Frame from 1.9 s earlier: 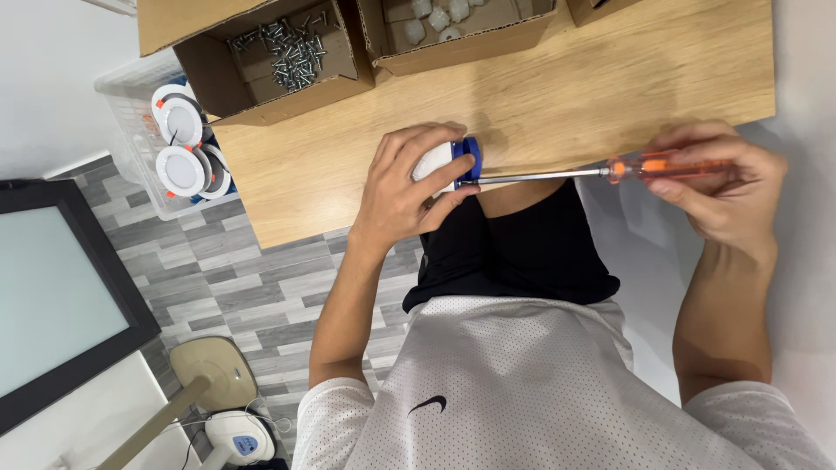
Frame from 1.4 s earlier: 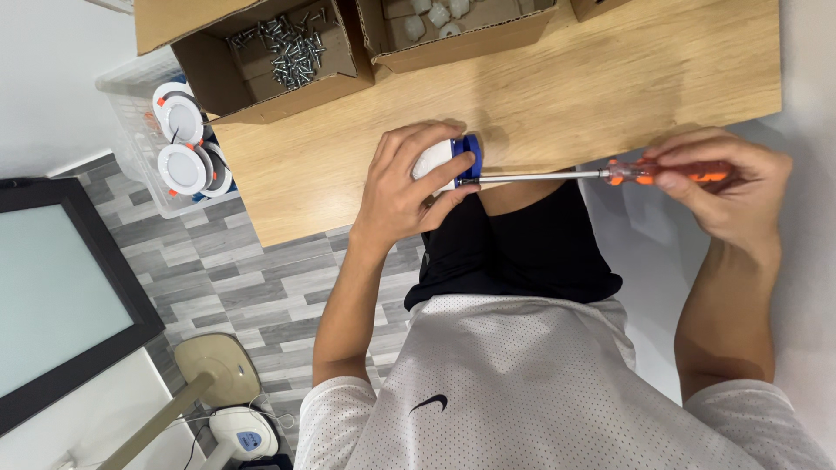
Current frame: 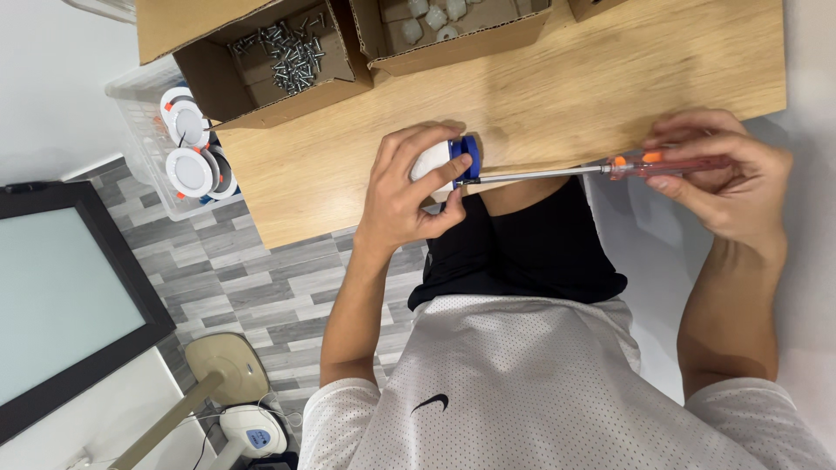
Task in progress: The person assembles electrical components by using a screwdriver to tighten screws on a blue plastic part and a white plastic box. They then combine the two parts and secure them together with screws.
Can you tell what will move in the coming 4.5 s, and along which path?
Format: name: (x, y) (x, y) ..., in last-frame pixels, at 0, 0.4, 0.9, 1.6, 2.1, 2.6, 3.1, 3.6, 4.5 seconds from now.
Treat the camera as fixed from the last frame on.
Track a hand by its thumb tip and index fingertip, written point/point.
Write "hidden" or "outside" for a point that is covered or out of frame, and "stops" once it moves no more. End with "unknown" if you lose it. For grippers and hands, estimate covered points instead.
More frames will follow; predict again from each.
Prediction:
orange-handled screwdriver: (611, 167) (612, 171) (625, 165) (642, 156) (643, 136) (626, 146) (610, 149) (603, 149) (600, 162)
blue lidded socket with black back: (468, 159) (466, 159) (461, 153) (455, 158) (450, 155) (446, 151) (448, 153) stops
small silver screw: (458, 183) (458, 180) (463, 175) (273, 63) hidden hidden hidden hidden hidden
left hand: (460, 179)/(469, 159) (457, 177)/(466, 163) (467, 171)/(461, 158) (267, 65)/(258, 84) (463, 174)/(439, 131) (456, 168)/(447, 153) (451, 172)/(454, 155) (455, 172)/(459, 155) (458, 174)/(462, 156)
right hand: (649, 183)/(665, 156) (665, 172)/(668, 155) (675, 182)/(689, 166) (704, 174)/(721, 161) (713, 160)/(741, 133) (710, 140)/(726, 125) (689, 136)/(705, 123) (683, 118)/(677, 128) (665, 134)/(650, 136)

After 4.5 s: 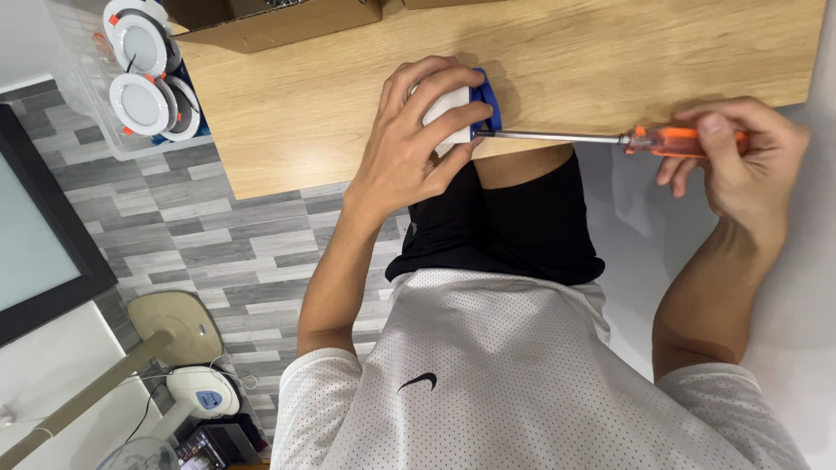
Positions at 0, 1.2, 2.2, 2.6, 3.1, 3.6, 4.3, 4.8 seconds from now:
orange-handled screwdriver: (624, 140) (628, 138) (634, 131) (630, 137) (638, 130) (644, 126) stops
blue lidded socket with black back: (485, 104) (488, 102) (491, 103) (497, 103) (500, 102) stops
white plastic socket box: (448, 114) (451, 114) (455, 114) (460, 114) stops
right hand: (704, 115)/(681, 117) (699, 117)/(687, 116) (680, 143)/(715, 122) (697, 103)/(700, 105) (699, 114)/(702, 93) (684, 148)/(725, 105) (706, 123)/(708, 94) (686, 137)/(713, 126)

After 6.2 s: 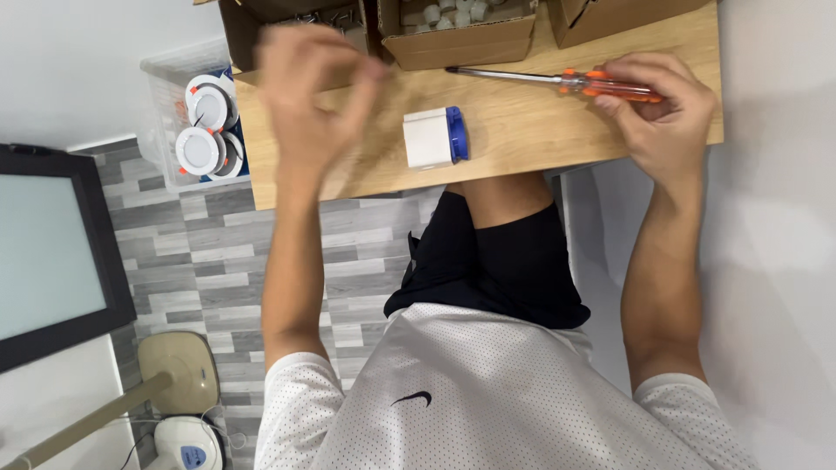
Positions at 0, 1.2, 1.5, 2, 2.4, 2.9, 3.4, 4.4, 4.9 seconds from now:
orange-handled screwdriver: (562, 81) (542, 80) (524, 72) (524, 72) (524, 72) (501, 60) (500, 77) outside outside
blue lidded socket with black back: (456, 134) (448, 108) (443, 112) (438, 75) outside outside outside outside hidden
white plastic socket box: (426, 138) (470, 113) (457, 113) (436, 114) stops
black rubber gasket: hidden (471, 110) (467, 117) (475, 63) outside hidden hidden hidden hidden
left hand: (375, 65)/(361, 64) (468, 152)/(466, 103) (463, 158)/(460, 108) (463, 128)/(446, 61) (136, 30)/outside (79, 7)/(103, 7) outside outside outside
right hand: (591, 93)/(607, 75) (570, 104)/(584, 76) (520, 101)/(519, 76) (495, 52)/(488, 53) outside (566, 72)/(555, 57) (541, 93)/(530, 89) outside outside

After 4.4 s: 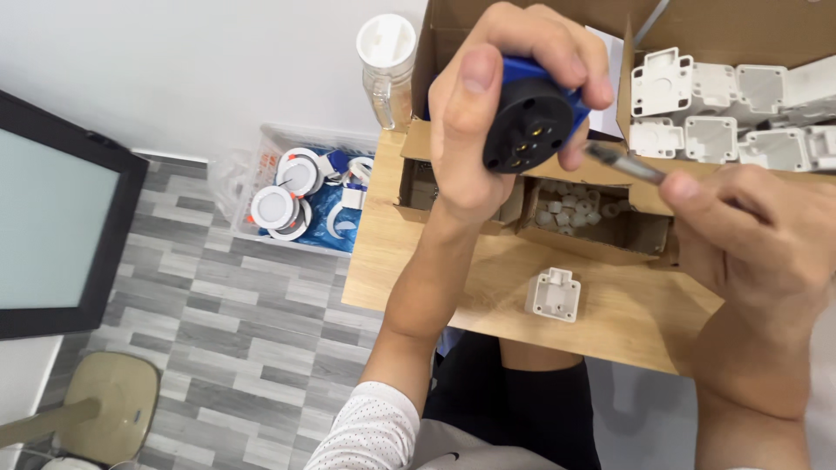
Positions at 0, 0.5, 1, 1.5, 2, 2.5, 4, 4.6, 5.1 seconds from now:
orange-handled screwdriver: (660, 178) (676, 168) (638, 149) (632, 142) (623, 164) (609, 215) (594, 154) (710, 151) outside
blue lidded socket with black back: (533, 115) (595, 124) (577, 103) (548, 98) (571, 113) (556, 129) (562, 90) (558, 56) (682, 93)
left hand: (482, 55)/(572, 76) (554, 59)/(628, 87) (554, 21)/(604, 70) (517, 19)/(578, 64) (536, 31)/(602, 78) (535, 47)/(596, 97) (527, 10)/(585, 57) (532, 16)/outside (715, 163)/(720, 10)
right hand: (689, 173)/(680, 176) (686, 172)/(674, 166) (664, 162)/(629, 149) (671, 161)/(625, 147) (691, 171)/(614, 164) (609, 232)/(580, 183) (636, 167)/(586, 158) (669, 147)/(675, 106) outside/(791, 129)

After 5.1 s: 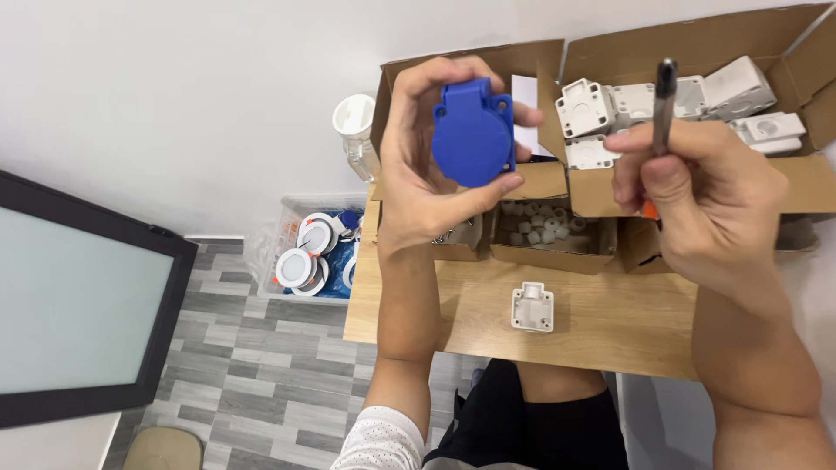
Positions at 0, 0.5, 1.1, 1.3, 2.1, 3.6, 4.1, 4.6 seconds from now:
orange-handled screwdriver: (660, 146) (643, 200) (605, 217) (617, 211) (655, 120) (666, 133) (672, 132) (670, 144)
blue lidded socket with black back: (473, 134) (535, 133) (544, 148) (545, 153) (558, 139) (575, 125) stops
left hand: (522, 177)/(468, 83) (555, 176)/(564, 71) (534, 130)/(576, 94) (514, 119)/(576, 101) (532, 103)/(582, 82) unknown
right hand: (653, 160)/(618, 142) (562, 195)/(595, 110) (543, 169)/(560, 132) (541, 190)/(559, 141) (629, 81)/(602, 105) (620, 94)/(588, 85) (626, 89)/(596, 77) (623, 100)/(596, 80)

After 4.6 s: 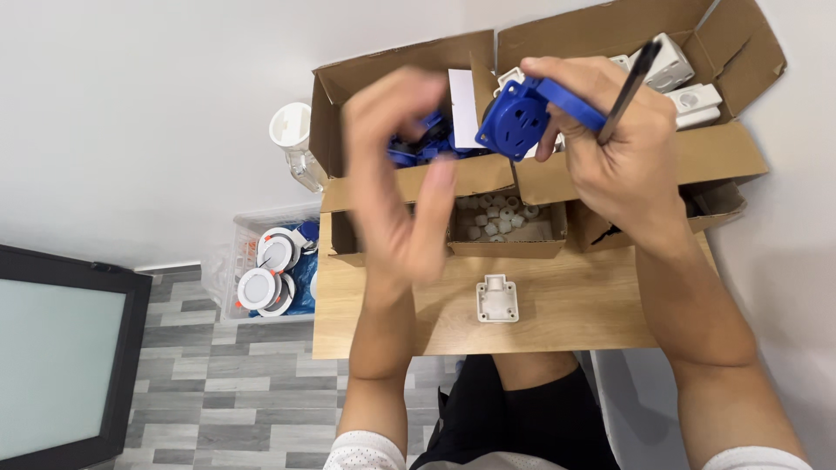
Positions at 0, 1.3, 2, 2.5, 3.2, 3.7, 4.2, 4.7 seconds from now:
orange-handled screwdriver: (607, 131) (629, 117) (573, 204) (605, 202) (608, 156) (600, 161) (588, 158) (525, 284)
blue lidded socket with black back: (519, 119) (511, 151) (502, 156) (505, 145) (500, 124) (491, 123) (479, 135) (408, 99)
left hand: (444, 165)/(438, 106) (476, 122)/(519, 93) (461, 143)/(524, 79) (493, 157)/(507, 67) (520, 168)/(486, 77) (500, 159)/(482, 90) (485, 144)/(485, 97) (436, 110)/(416, 68)
right hand: (557, 89)/(528, 72) (580, 96)/(551, 122) (478, 204)/(517, 134) (520, 182)/(535, 120) (537, 125)/(533, 95) (525, 146)/(526, 81) (512, 151)/(518, 117) (501, 307)/(485, 271)

